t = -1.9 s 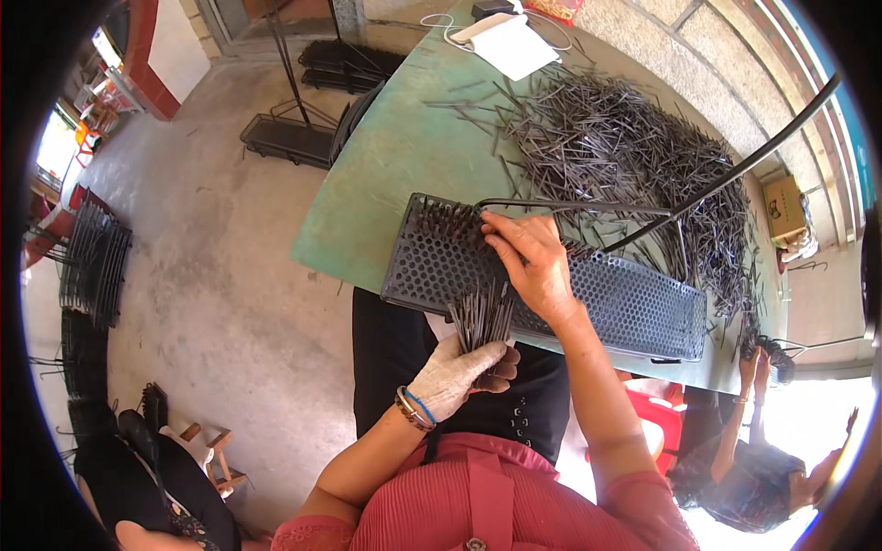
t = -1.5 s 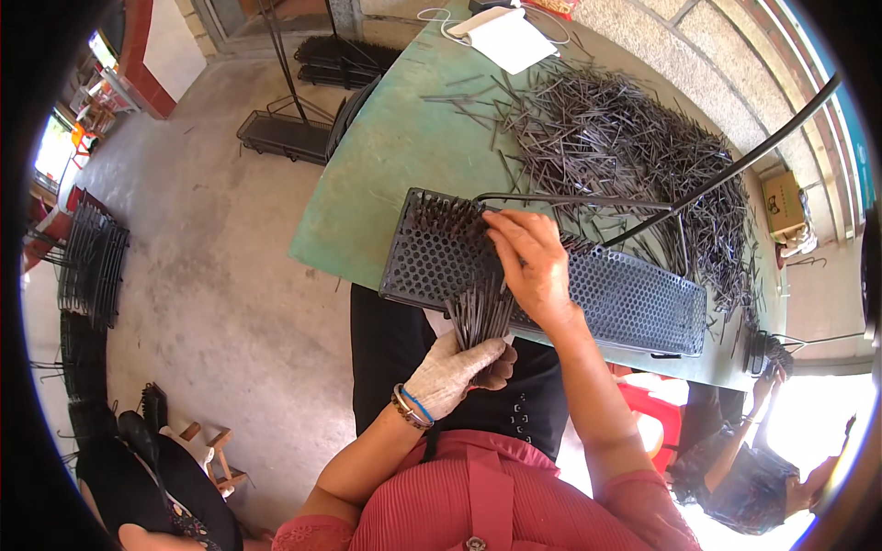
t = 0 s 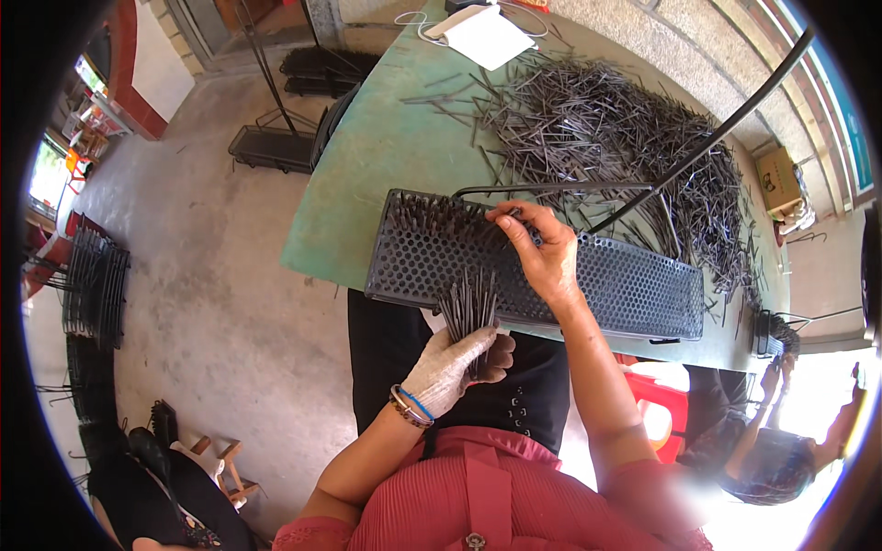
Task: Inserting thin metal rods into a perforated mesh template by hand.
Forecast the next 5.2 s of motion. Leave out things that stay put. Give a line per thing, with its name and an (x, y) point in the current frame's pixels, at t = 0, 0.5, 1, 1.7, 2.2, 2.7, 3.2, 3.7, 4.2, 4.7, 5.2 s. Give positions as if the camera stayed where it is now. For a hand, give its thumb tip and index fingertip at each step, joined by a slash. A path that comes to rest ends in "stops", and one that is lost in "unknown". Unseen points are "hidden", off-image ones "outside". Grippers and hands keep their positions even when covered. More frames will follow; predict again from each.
bundle of thin dark metal rods: (470, 313) (468, 309) (465, 313) (464, 317) (459, 312) (469, 321) (486, 315) (490, 315) (490, 313) (488, 315) (482, 316)
thin dark metal rod: hidden hidden hidden hidden (501, 298) (501, 301) (557, 235) (541, 222) hidden hidden hidden
left hand: (488, 331)/(498, 330) (485, 325)/(496, 328) (482, 330)/(493, 327) (481, 330)/(491, 333) (481, 326)/(492, 322) (491, 340)/(502, 339) (507, 338)/(517, 338) (505, 336)/(513, 333) (503, 333)/(514, 334) (504, 338)/(515, 337) (499, 331)/(510, 331)
right hand: (500, 224)/(501, 207) (490, 237)/(489, 214) (485, 239)/(480, 219) (497, 243)/(498, 223) (496, 296)/(495, 289) (503, 308)/(499, 287) (565, 241)/(570, 223) (549, 220)/(553, 204) (537, 233)/(539, 218) (540, 246)/(544, 228) (528, 288)/(524, 280)

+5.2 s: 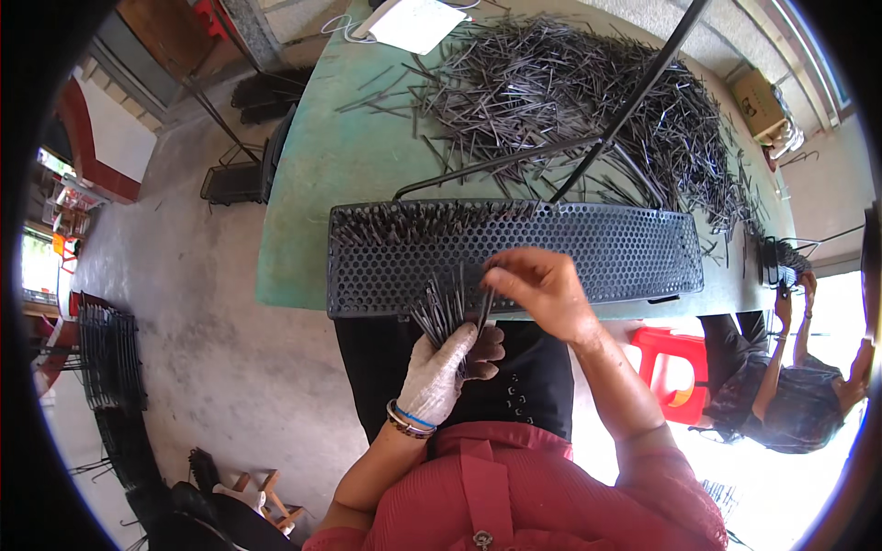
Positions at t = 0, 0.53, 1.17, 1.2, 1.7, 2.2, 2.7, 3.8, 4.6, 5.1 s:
bundle of thin dark metal rods: (449, 315) (452, 315) (455, 314) (454, 314) (442, 315) (436, 319) (441, 317) (406, 318) (375, 324) (372, 324)
thin dark metal rod: (487, 303) (484, 210) hidden hidden hidden hidden hidden hidden hidden hidden
thin dark metal rod: hidden hidden hidden hidden (469, 294) (475, 233) (459, 218) hidden hidden hidden
left hand: (469, 328)/(484, 324) (472, 331)/(486, 329) (472, 330)/(485, 327) (473, 330)/(486, 327) (465, 331)/(480, 323) (458, 336)/(473, 324) (461, 335)/(472, 324) (429, 329)/(447, 321) (395, 334)/(413, 329) (390, 336)/(404, 333)
right hand: (490, 278)/(487, 268) (492, 208)/(495, 189) (474, 223)/(472, 203) (474, 220)/(472, 202) (473, 262)/(477, 250) (488, 216)/(485, 209) (470, 215)/(473, 199) (432, 285)/(435, 261) (351, 224)/(345, 193) (340, 222)/(334, 194)

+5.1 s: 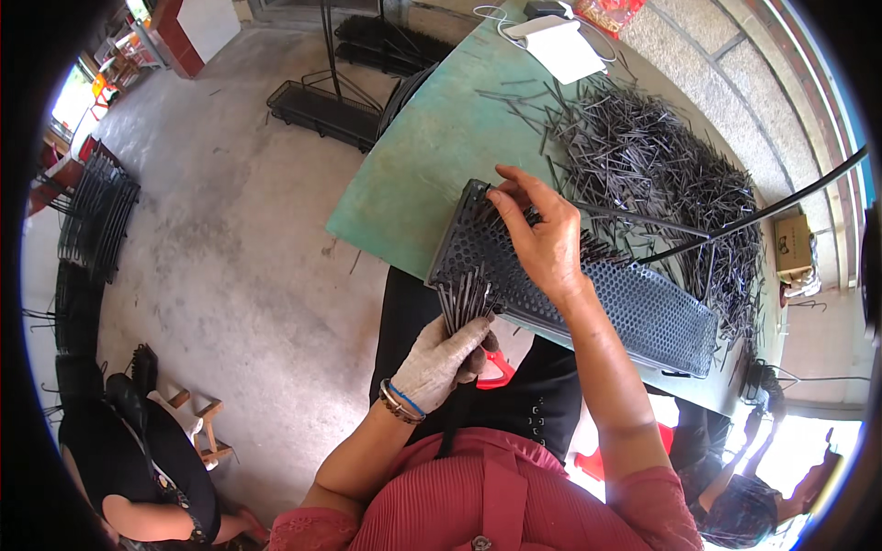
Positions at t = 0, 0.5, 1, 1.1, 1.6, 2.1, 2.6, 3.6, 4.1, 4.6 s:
thin dark metal rod: hidden hidden hidden hidden (517, 263) (501, 205) (494, 207) hidden hidden hidden
right hand: (494, 198)/(500, 171) (475, 210)/(471, 184) (491, 212)/(489, 188) (491, 242)/(496, 222) (524, 239)/(522, 226) (518, 199)/(523, 186) (508, 207)/(511, 193) (483, 216)/(477, 196) (502, 217)/(505, 195) (498, 276)/(497, 275)

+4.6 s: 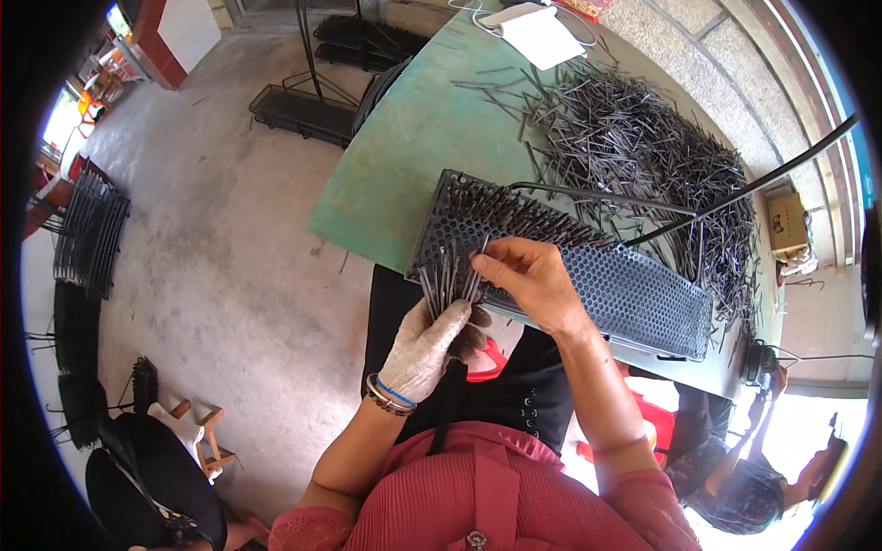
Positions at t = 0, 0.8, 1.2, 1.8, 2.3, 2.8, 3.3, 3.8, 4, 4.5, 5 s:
thin dark metal rod: (477, 269) (497, 204) (475, 205) hidden hidden hidden hidden hidden hidden hidden hidden
thin dark metal rod: hidden hidden hidden hidden hidden hidden hidden (493, 293) (523, 256) (496, 208) hidden
left hand: (459, 300)/(475, 309) (463, 313)/(471, 314) (464, 312)/(471, 309) (464, 310)/(471, 307) (468, 307)/(477, 307) (462, 306)/(474, 305) (458, 306)/(471, 307) (467, 301)/(483, 306) (461, 300)/(474, 302) (457, 308)/(468, 310) (467, 316)/(479, 317)
right hand: (475, 266)/(475, 265) (508, 201)/(522, 192) (480, 209)/(493, 196) (476, 215)/(478, 192) (489, 208)/(493, 178) (490, 213)/(487, 192) (484, 257)/(489, 233) (506, 276)/(502, 268) (546, 232)/(547, 217) (505, 214)/(510, 197) (498, 225)/(501, 209)

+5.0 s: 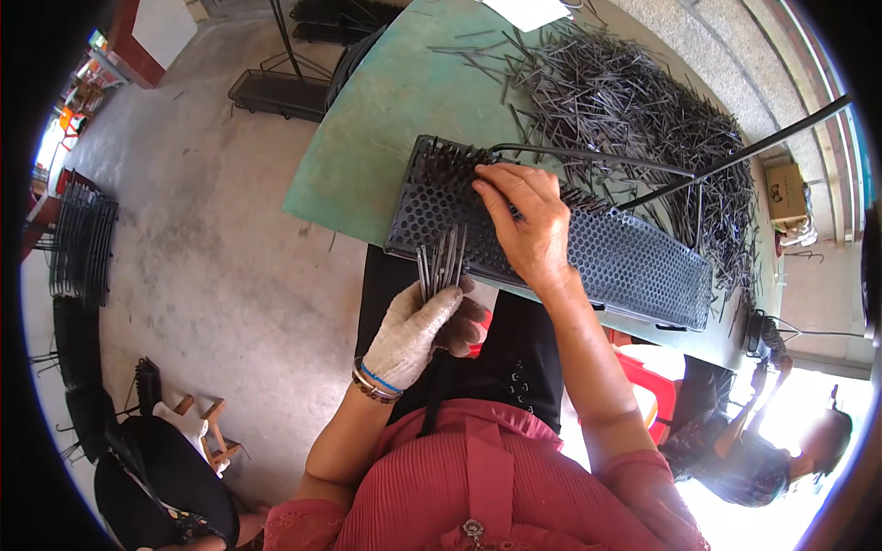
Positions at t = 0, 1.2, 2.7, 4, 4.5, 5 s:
bundle of thin dark metal rods: (441, 266) (471, 272) (477, 274) (488, 274) stops
left hand: (452, 289)/(465, 289) (481, 289)/(496, 289) (486, 289)/(500, 294) stops
right hand: (479, 190)/(482, 172) (516, 177)/(523, 162) (506, 188)/(500, 166) (535, 174)/(543, 164) (531, 182)/(541, 167) (530, 184)/(540, 172)

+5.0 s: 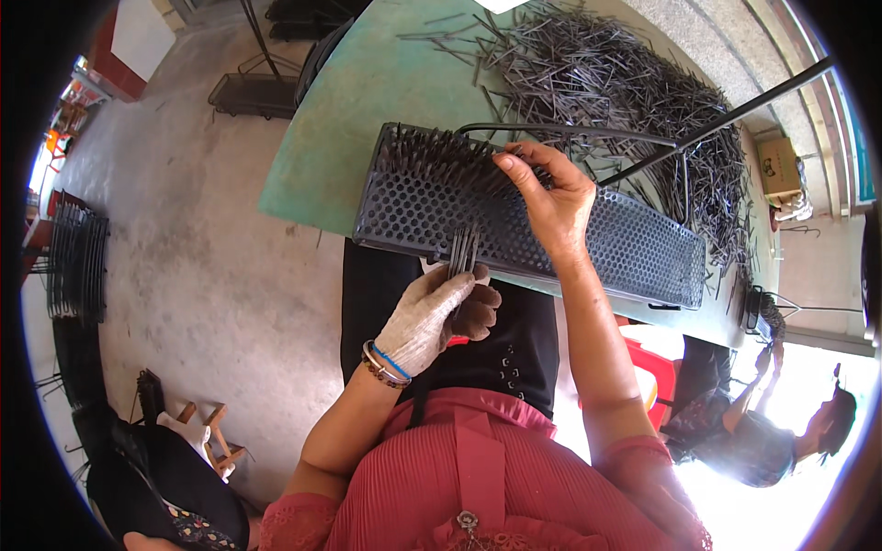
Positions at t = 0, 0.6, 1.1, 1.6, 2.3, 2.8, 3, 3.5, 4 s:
bundle of thin dark metal rods: (463, 256) (464, 254) (465, 254) (461, 251) (472, 253) (471, 253) (471, 253) (477, 253) (503, 250)
thin dark metal rod: hidden hidden hidden hidden (507, 193) (507, 173) hidden hidden hidden
left hand: (466, 274)/(482, 274) (467, 275)/(482, 279) (466, 278)/(482, 278) (466, 276)/(483, 275) (476, 275)/(496, 278) (474, 271)/(496, 276) (474, 274)/(493, 278) (482, 277)/(500, 276) (488, 278)/(496, 271)
right hand: (499, 163)/(509, 150) (484, 181)/(484, 157) (486, 173)/(490, 152) (488, 179)/(494, 158) (526, 176)/(529, 161) (518, 174)/(522, 159) (507, 184)/(513, 161) (506, 215)/(512, 189) (525, 222)/(517, 216)

